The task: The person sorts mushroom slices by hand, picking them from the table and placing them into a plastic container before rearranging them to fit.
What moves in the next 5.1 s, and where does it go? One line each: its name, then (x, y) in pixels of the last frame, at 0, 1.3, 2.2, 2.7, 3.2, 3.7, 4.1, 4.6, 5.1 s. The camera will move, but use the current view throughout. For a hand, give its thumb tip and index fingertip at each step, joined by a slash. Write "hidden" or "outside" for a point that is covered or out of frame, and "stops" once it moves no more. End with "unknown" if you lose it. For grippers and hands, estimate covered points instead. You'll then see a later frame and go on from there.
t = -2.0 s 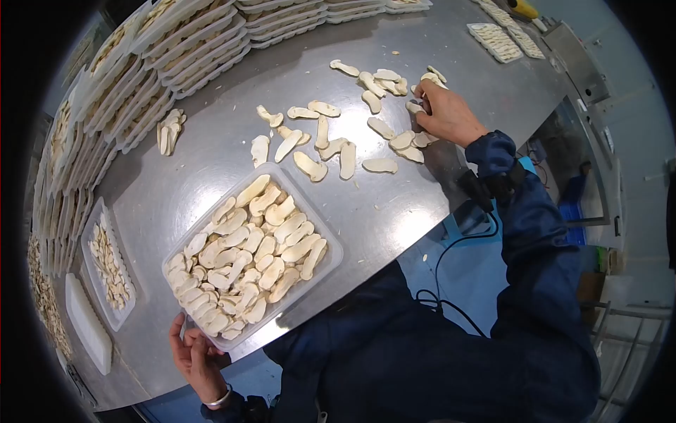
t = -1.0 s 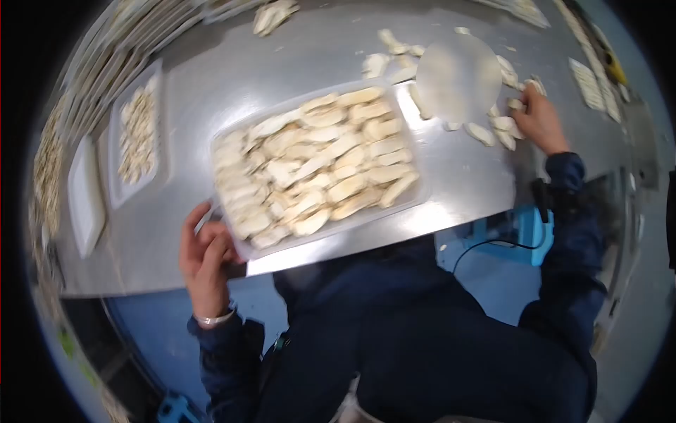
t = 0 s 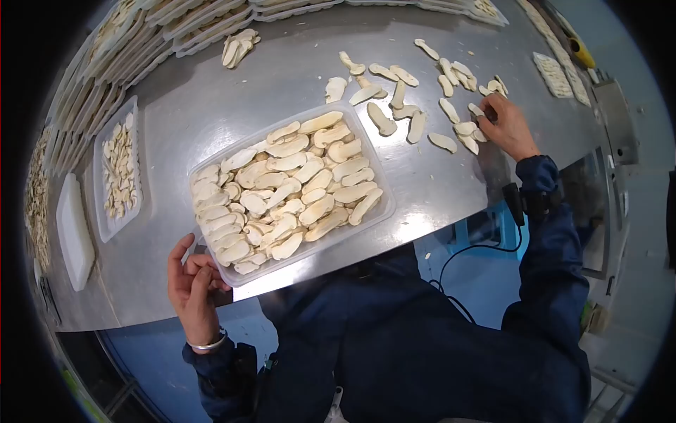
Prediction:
small mushroom slice: (475, 110) hidden (501, 130) (495, 136) (497, 118) (504, 117) stops
short white mushroom slice: hidden hidden hidden hidden hidden hidden hidden (473, 76) (470, 56)
right hand: (481, 118)/(487, 110) (247, 264)/(236, 258) (512, 140)/(516, 130) (506, 143)/(506, 131) (508, 134)/(507, 132) (506, 90)/(501, 80) (474, 73)/(470, 67) (478, 79)/(479, 70) (483, 59)/(482, 64)

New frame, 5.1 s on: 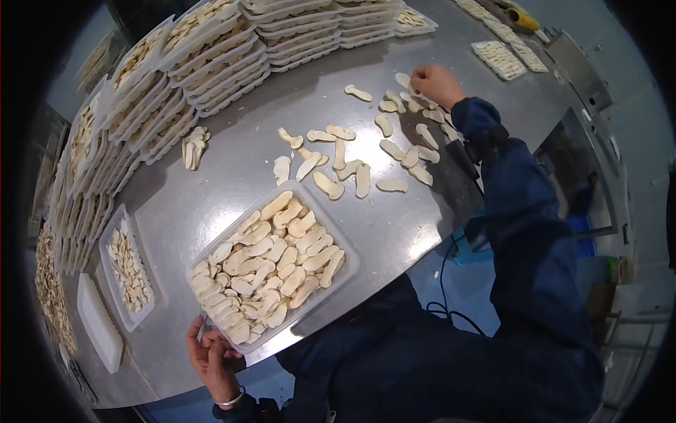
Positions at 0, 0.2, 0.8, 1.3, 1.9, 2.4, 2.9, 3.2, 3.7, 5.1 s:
short white mushroom slice: (404, 80) (380, 79) (374, 79) stops
broad tapered mushroom slice: hidden hidden (423, 103) (414, 201) (403, 204) (391, 208) stops
right hand: (414, 81)/(416, 85) (407, 59)/(403, 69) (426, 106)/(427, 102) (416, 212)/(415, 201) (413, 218)/(419, 205) (464, 144)/(465, 141) (453, 140)/(458, 135) (442, 108)/(440, 106) (426, 116)/(429, 111) (337, 243)/(325, 232)

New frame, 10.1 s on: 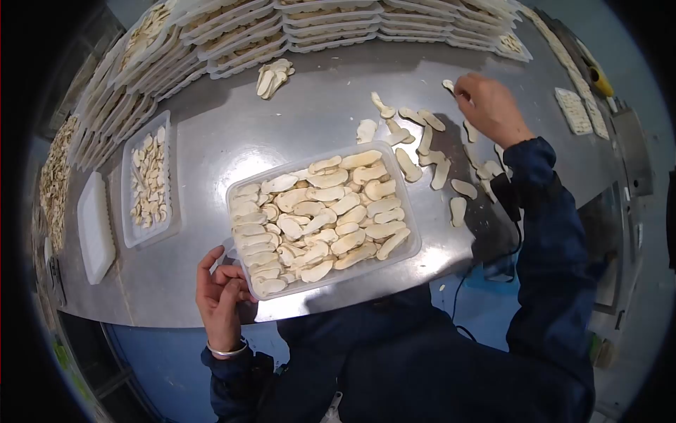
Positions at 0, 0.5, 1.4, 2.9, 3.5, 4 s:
oblong mushroom slice: (489, 190) (489, 190) (493, 189) (463, 175) (269, 191) (258, 192)
left hand: (235, 279)/(222, 246) (235, 282)/(220, 249) (229, 278)/(219, 246) (234, 287)/(223, 254) (236, 292)/(222, 257) (238, 293)/(224, 256)
right hand: (464, 97)/(464, 93) (609, 144)/(611, 106) (494, 202)/(495, 191) (471, 182)/(474, 174) (286, 193)/(282, 181) (273, 190)/(267, 180)

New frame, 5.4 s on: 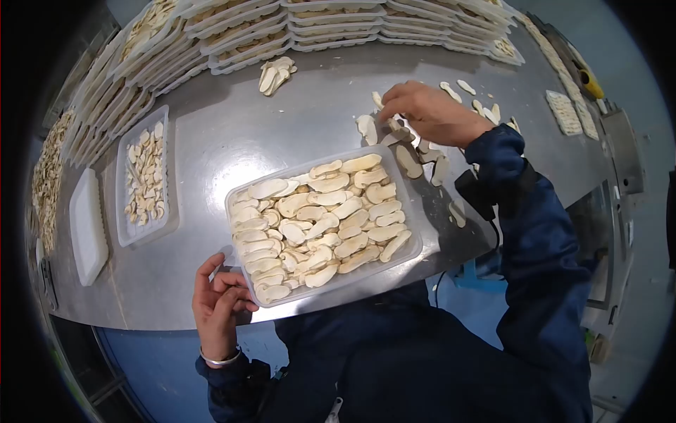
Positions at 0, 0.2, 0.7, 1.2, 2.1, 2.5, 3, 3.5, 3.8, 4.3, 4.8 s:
long white mushroom slice: (393, 137) (393, 137) (390, 123) (389, 130) (389, 130) (337, 158) (267, 199) stops
right hand: (411, 114)/(386, 115) (431, 120)/(426, 116) (409, 140)/(403, 134) (412, 136)/(417, 130) (410, 139)/(412, 130) (353, 167)/(353, 155) (282, 203)/(278, 195) (281, 202)/(278, 195) (346, 130)/(341, 119) (443, 126)/(447, 118) (444, 126)/(448, 117)

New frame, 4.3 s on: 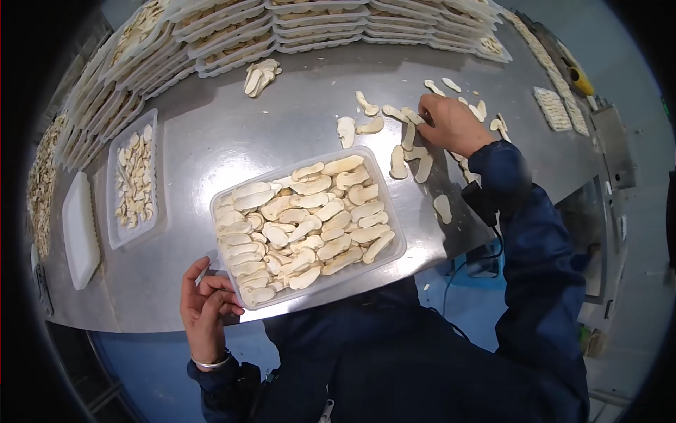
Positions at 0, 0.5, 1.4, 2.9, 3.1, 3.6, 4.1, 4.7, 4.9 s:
tan-edged mushroom slice: (413, 115) (415, 116) (250, 211) (349, 117) (349, 117) (281, 184) (255, 207) stops
right hand: (426, 123)/(430, 115) (427, 123)/(431, 114) (269, 212)/(265, 202) (366, 117)/(364, 108) (361, 118)/(361, 110) (295, 189)/(294, 173) (266, 212)/(262, 201) (375, 90)/(376, 77) (422, 115)/(424, 106)

